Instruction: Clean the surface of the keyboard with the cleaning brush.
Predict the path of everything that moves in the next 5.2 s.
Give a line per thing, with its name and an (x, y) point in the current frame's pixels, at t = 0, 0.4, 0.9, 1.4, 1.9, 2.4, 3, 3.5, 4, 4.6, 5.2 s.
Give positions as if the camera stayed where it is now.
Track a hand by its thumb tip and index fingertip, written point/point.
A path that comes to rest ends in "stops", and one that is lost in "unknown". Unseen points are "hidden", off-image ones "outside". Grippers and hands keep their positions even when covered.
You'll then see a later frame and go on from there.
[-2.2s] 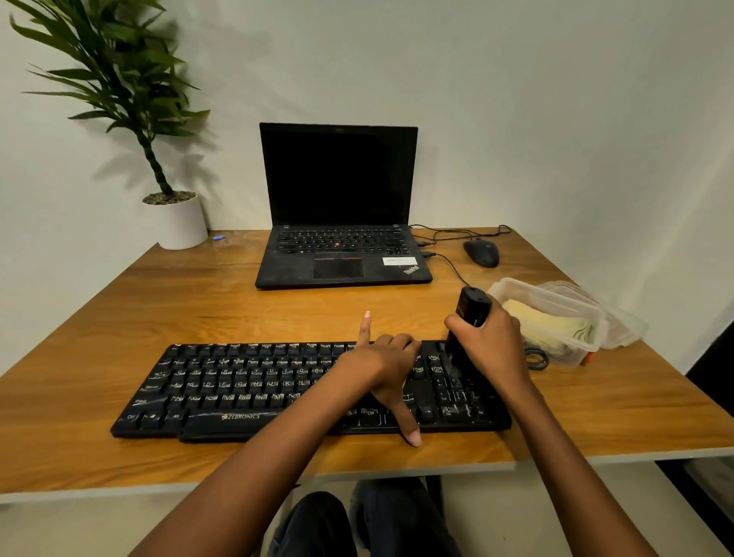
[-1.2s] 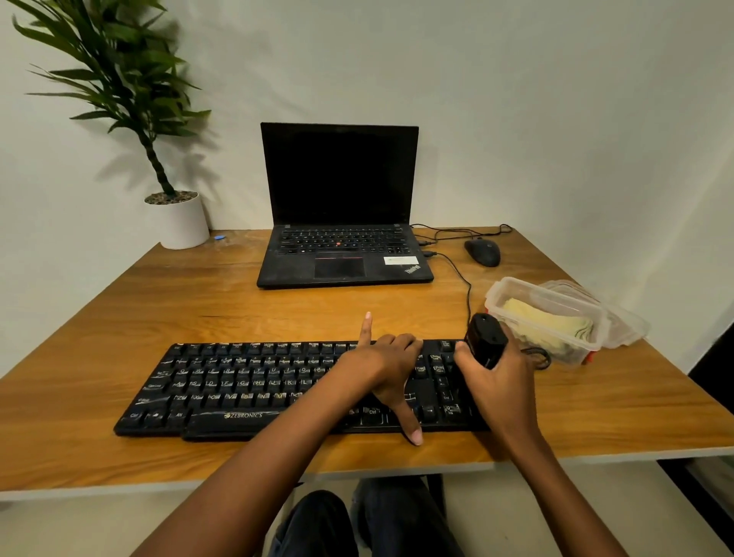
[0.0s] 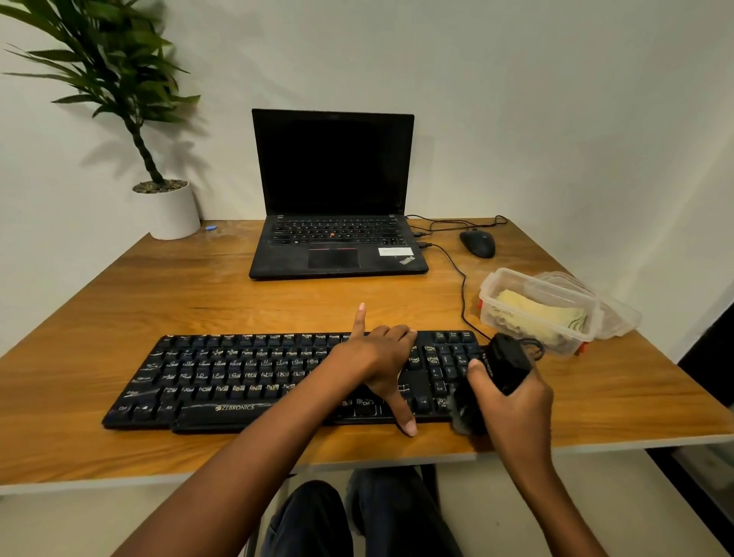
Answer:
black cleaning brush: (491, 377) (489, 368) (486, 364) (490, 337) (450, 300) (450, 300) (457, 324) (462, 319) (460, 343) (468, 343) (476, 364)
right hand: (470, 355)/(480, 356) (459, 349)/(473, 350) (455, 348)/(467, 345) (467, 313)/(480, 314) (431, 292)/(445, 283) (431, 294)/(448, 285) (438, 314)/(453, 312) (439, 313)/(456, 307) (441, 325)/(453, 327) (445, 329)/(456, 330) (446, 355)/(461, 346)

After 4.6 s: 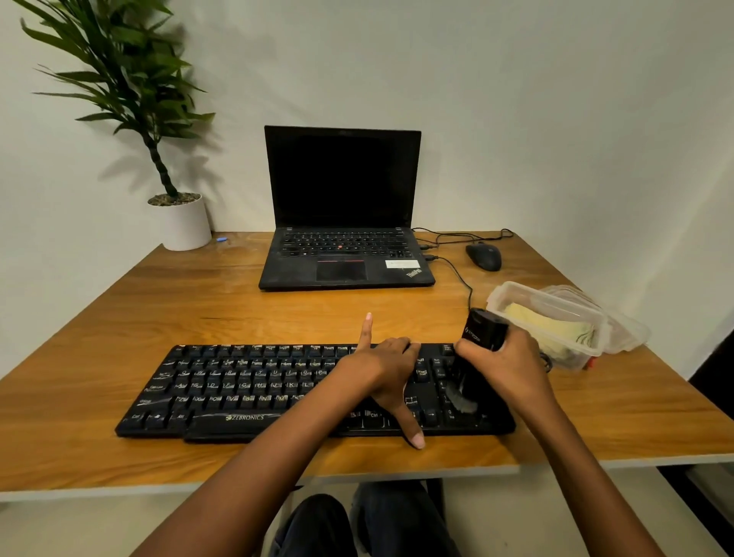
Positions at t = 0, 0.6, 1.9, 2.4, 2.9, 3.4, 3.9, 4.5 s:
black cleaning brush: (476, 356) (485, 377) (483, 310) (505, 328) (543, 388) (539, 331) (437, 341) (437, 338)
left hand: (424, 432)/(420, 331) (424, 432)/(420, 331) (424, 432)/(420, 331) (424, 433)/(421, 331) (424, 432)/(422, 331) (401, 430)/(397, 326) (380, 433)/(384, 329) (379, 433)/(381, 330)
right hand: (453, 342)/(464, 343) (454, 368)/(469, 359) (462, 299)/(478, 293) (484, 314)/(497, 306) (518, 362)/(533, 357) (525, 308)/(528, 300) (414, 332)/(426, 320) (409, 339)/(422, 319)

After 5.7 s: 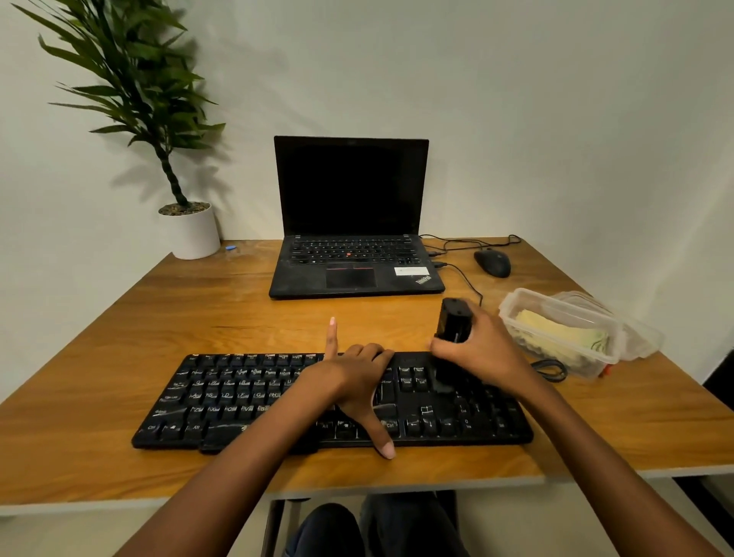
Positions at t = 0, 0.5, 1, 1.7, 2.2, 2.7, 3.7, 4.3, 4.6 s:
black cleaning brush: (451, 338) (448, 344) (446, 351) (429, 328) (435, 332) (434, 344) (442, 329) (434, 335) (430, 315)
right hand: (423, 339)/(441, 317) (417, 348)/(435, 318) (417, 348)/(433, 329) (404, 328)/(423, 307) (409, 332)/(427, 314) (407, 350)/(423, 326) (415, 331)/(434, 310) (407, 340)/(424, 314) (408, 306)/(427, 291)

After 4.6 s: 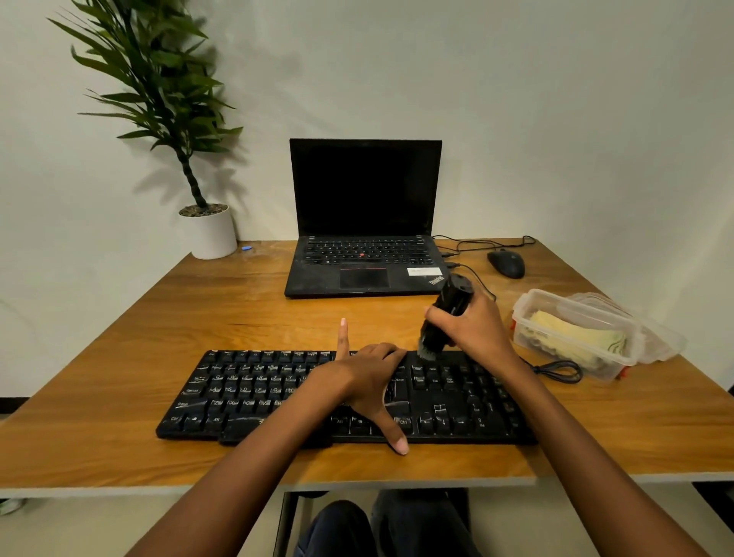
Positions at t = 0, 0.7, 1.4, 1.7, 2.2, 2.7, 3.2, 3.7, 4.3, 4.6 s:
black cleaning brush: (444, 314) (434, 330) (439, 328) (469, 338) (473, 336) (479, 362) (486, 382) (490, 367) (450, 348) (468, 341)
left hand: (408, 438)/(406, 338) (409, 435)/(406, 336) (409, 437)/(406, 336) (407, 436)/(405, 337) (408, 435)/(405, 337) (410, 421)/(403, 328) stops
right hand: (422, 304)/(440, 290) (410, 327)/(428, 311) (415, 333)/(429, 309) (442, 344)/(457, 322) (448, 339)/(464, 317) (445, 364)/(463, 349) (448, 377)/(463, 365) (453, 357)/(474, 350) (423, 349)/(441, 331) (440, 342)/(456, 325)

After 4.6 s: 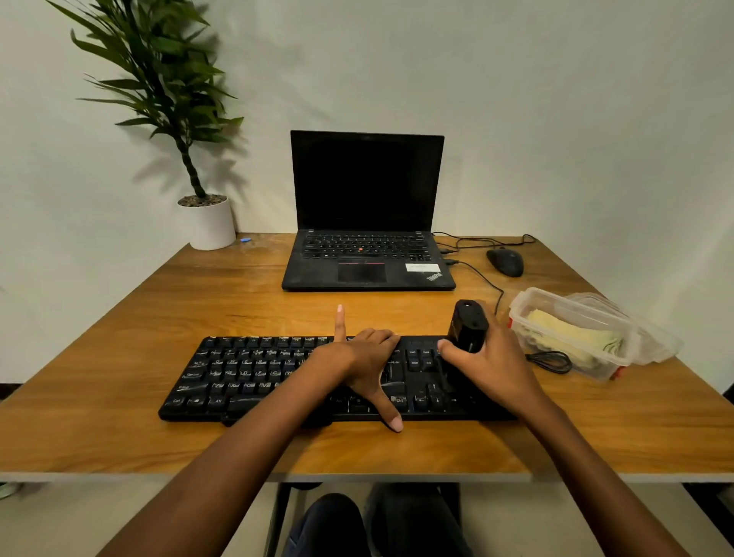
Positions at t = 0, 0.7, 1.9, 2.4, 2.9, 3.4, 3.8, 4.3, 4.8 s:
black cleaning brush: (463, 338) (463, 373) (454, 344) (450, 347) (442, 369) (443, 381) (420, 304) (411, 326) (397, 319)
left hand: (400, 419)/(397, 325) (400, 420)/(397, 325) (400, 420)/(399, 325) (400, 420)/(399, 326) (401, 419)/(400, 326) (402, 416)/(398, 322) (365, 414)/(362, 317) stops
right hand: (436, 338)/(452, 322) (434, 360)/(447, 351) (427, 334)/(448, 327) (417, 343)/(443, 333) (409, 373)/(428, 345) (410, 371)/(428, 348) (398, 295)/(414, 283) (386, 325)/(402, 311) (374, 311)/(388, 302)

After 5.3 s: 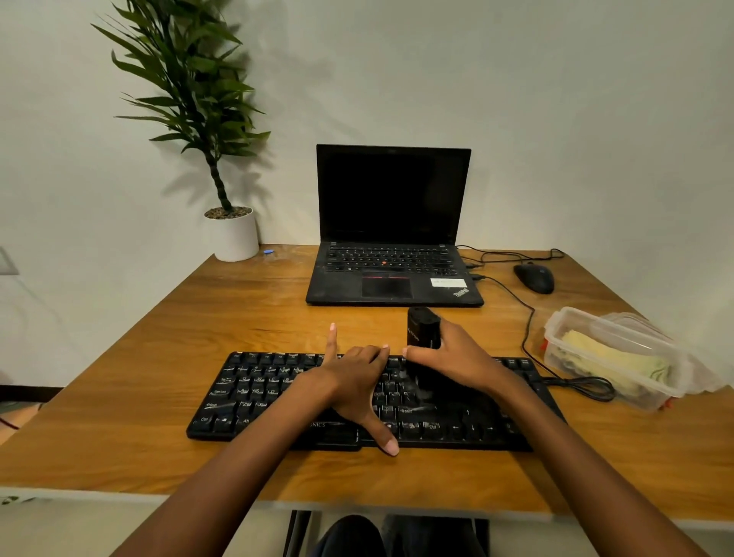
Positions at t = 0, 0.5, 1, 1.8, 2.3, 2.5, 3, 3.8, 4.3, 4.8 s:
black cleaning brush: (423, 347) (420, 343) (416, 347) (450, 359) (458, 345) (463, 387) (436, 369) (424, 361) (415, 356) (422, 365)
left hand: (397, 439)/(389, 333) (398, 439)/(390, 334) (396, 438)/(389, 334) (400, 430)/(392, 330) (399, 431)/(391, 331) (399, 430)/(391, 331) (381, 434)/(391, 329) stops
right hand: (396, 348)/(405, 333) (393, 344)/(404, 332) (392, 353)/(394, 332) (420, 360)/(440, 342) (429, 339)/(452, 325) (424, 392)/(447, 363) (413, 391)/(412, 361) (416, 385)/(408, 361) (400, 379)/(402, 361) (400, 379)/(408, 365)

